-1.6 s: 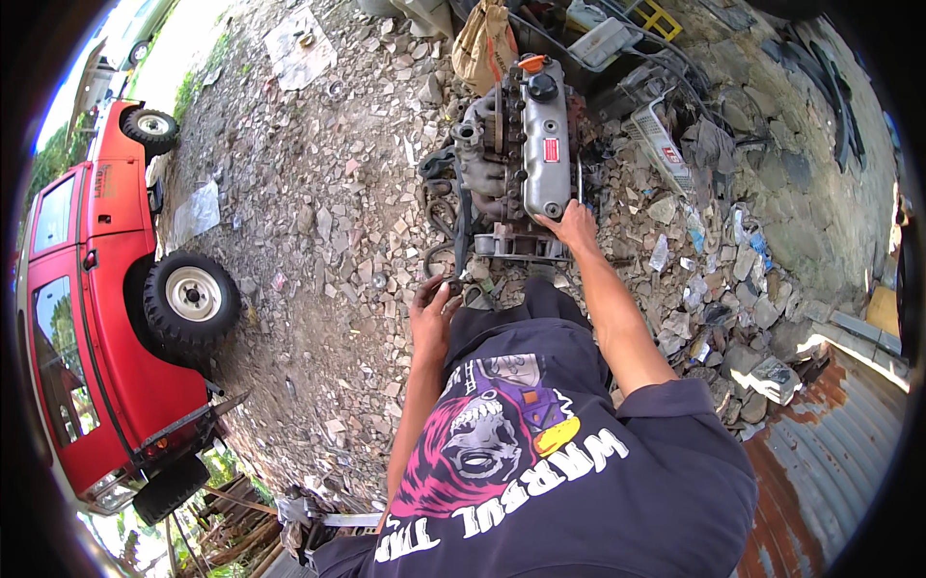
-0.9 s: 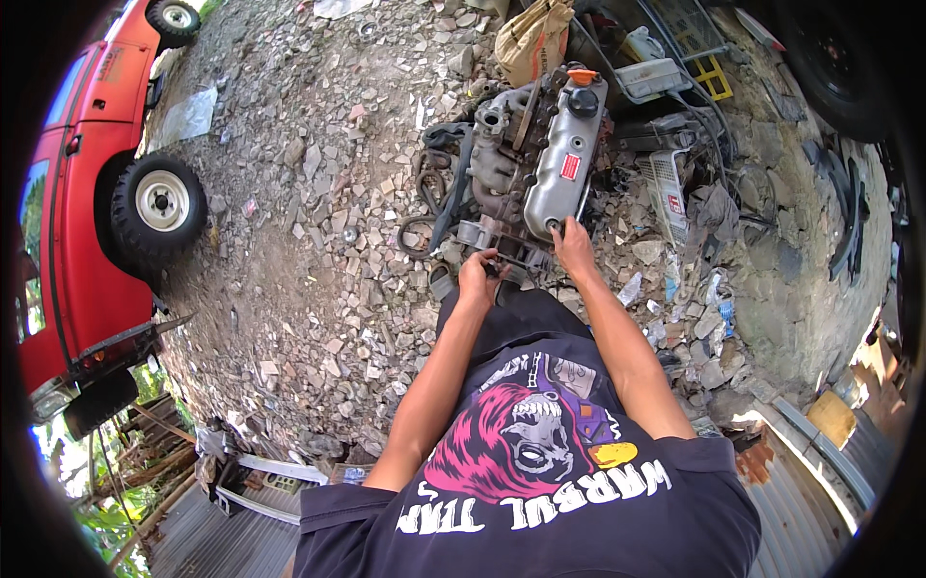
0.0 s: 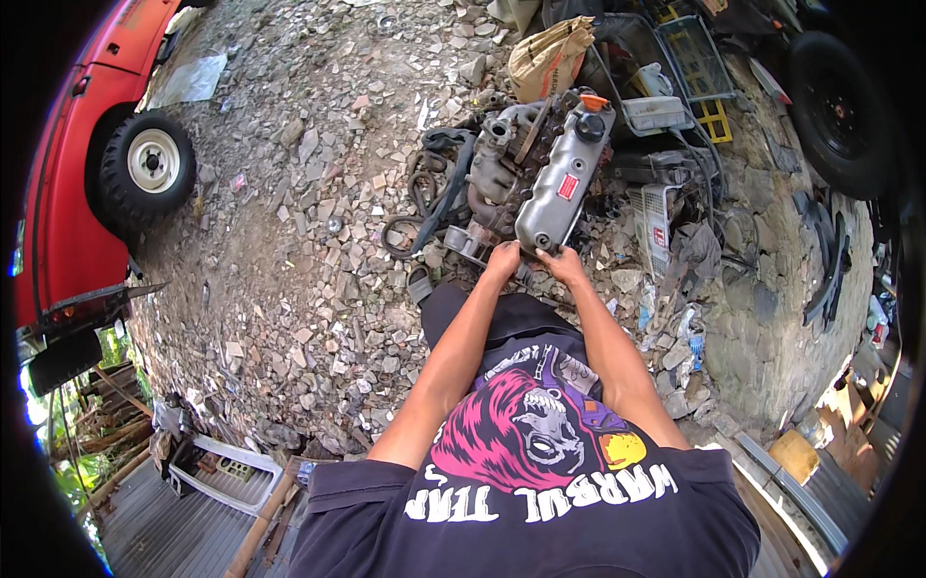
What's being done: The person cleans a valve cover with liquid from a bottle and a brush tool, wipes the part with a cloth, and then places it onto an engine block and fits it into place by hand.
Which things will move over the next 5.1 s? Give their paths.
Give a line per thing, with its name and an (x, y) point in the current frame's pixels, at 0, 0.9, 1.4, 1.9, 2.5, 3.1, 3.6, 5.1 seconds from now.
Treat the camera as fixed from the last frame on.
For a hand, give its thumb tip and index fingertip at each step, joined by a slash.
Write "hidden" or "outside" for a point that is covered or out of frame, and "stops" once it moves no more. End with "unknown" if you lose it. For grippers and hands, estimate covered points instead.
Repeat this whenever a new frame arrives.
left hand: (518, 239)/(522, 246) (488, 240)/(506, 247) (529, 235)/(529, 228) (528, 226)/(531, 225) (503, 227)/(505, 229) (535, 235)/(536, 239) (529, 233)/(531, 247) (533, 257)/(528, 243)
right hand: (541, 253)/(551, 251) (561, 266)/(564, 264) (532, 242)/(535, 238) (549, 239)/(549, 240) (542, 239)/(542, 244) (541, 244)/(546, 248) (540, 254)/(546, 243) (540, 262)/(543, 258)

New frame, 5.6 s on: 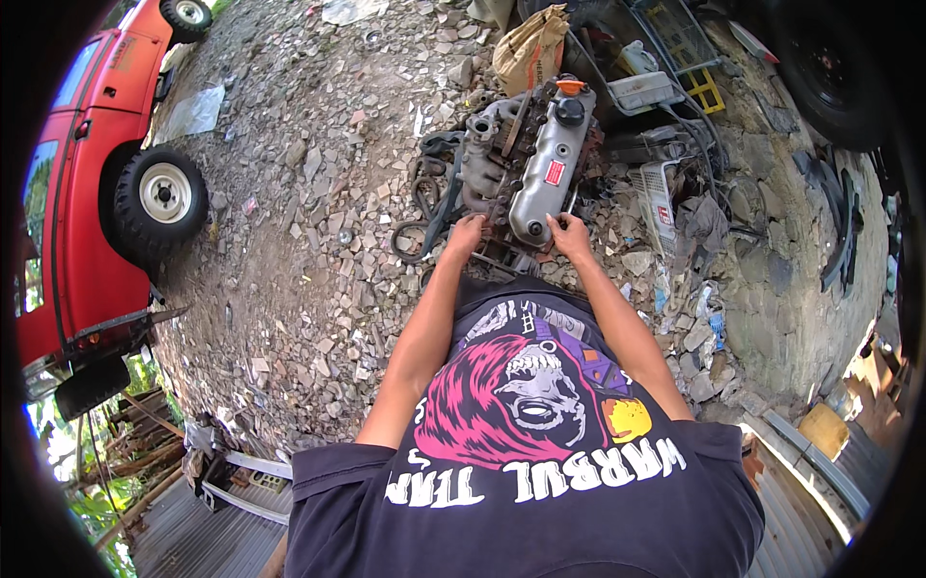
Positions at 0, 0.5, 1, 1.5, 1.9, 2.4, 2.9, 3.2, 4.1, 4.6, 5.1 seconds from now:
left hand: (481, 217)/(489, 217) (466, 209)/(475, 210) (514, 229)/(510, 225) (511, 239)/(509, 235) (510, 237)/(507, 233) (507, 239)/(504, 236) (507, 240)/(504, 237) (509, 241)/(506, 238) (497, 223)/(497, 220) (495, 214)/(497, 213) (498, 214)/(499, 213)
right hand: (547, 218)/(554, 222) (548, 218)/(553, 218) (537, 228)/(542, 220) stops

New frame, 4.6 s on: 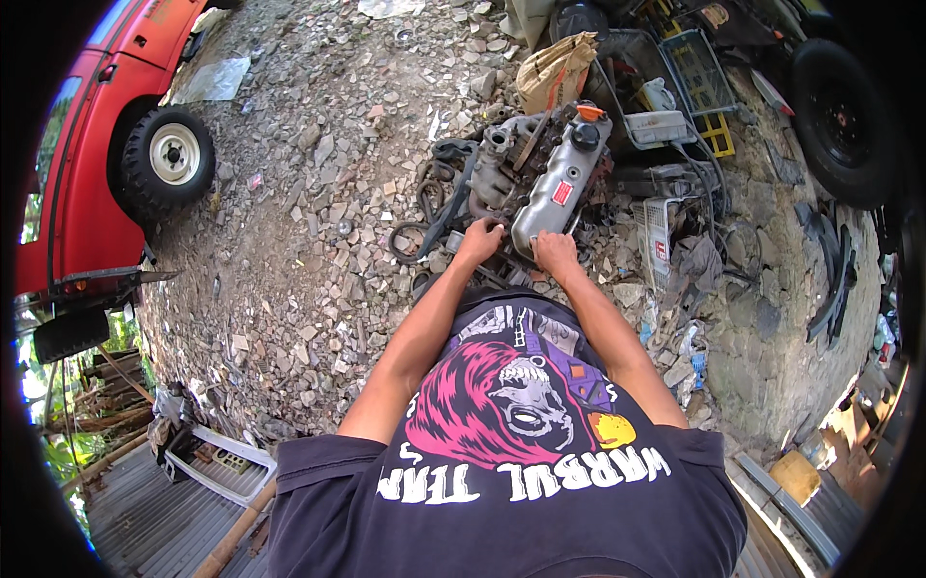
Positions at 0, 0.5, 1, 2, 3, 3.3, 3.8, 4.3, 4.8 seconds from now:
left hand: (501, 226)/(502, 225) (504, 226)/(504, 226) (503, 229)/(504, 228) (499, 230)/(500, 230) (483, 235)/(484, 236) (494, 246)/(493, 242) (529, 264)/(536, 233) (536, 257)/(538, 238) (529, 256)/(523, 236)
right hand: (530, 239)/(544, 244) (532, 243)/(545, 244) (530, 241)/(544, 243) (528, 241)/(542, 239) (557, 254)/(561, 266) (554, 306)/(560, 311) (577, 329)/(580, 338) (597, 327)/(602, 336) (629, 302)/(633, 307)

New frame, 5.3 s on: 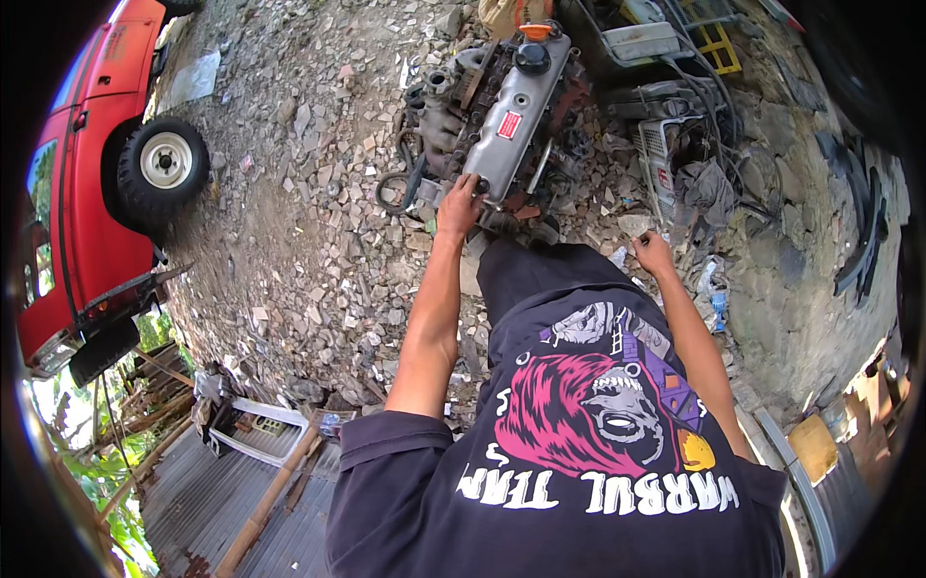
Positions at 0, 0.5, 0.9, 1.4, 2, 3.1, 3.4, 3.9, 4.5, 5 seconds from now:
left hand: (487, 196)/(478, 176) (490, 192)/(483, 177) (490, 194)/(483, 176) (488, 201)/(493, 177) (487, 206)/(498, 180) (482, 211)/(485, 197) (478, 205)/(479, 196) (468, 207)/(456, 183) (451, 207)/(428, 178) (452, 214)/(434, 182)
right hand: (633, 238)/(642, 242) (633, 235)/(641, 240) (594, 213)/(602, 210) (504, 193)/(505, 179) (498, 188)/(503, 181) (495, 181)/(514, 187) (499, 183)/(513, 184) (495, 182)/(513, 193) (502, 183)/(509, 188) (497, 181)/(512, 196)

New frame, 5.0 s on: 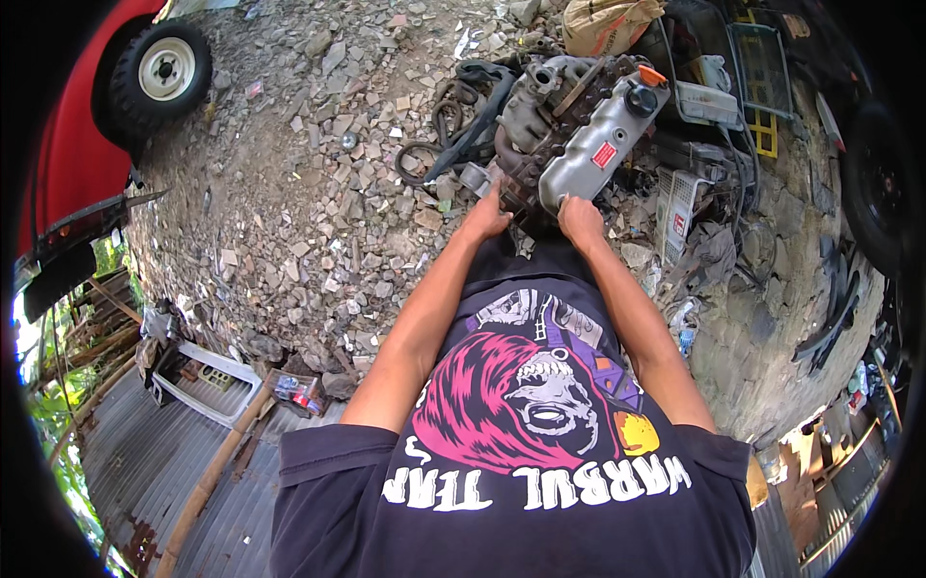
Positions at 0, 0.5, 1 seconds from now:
left hand: (510, 215)/(495, 176) (512, 220)/(507, 187) (518, 223)/(514, 192)

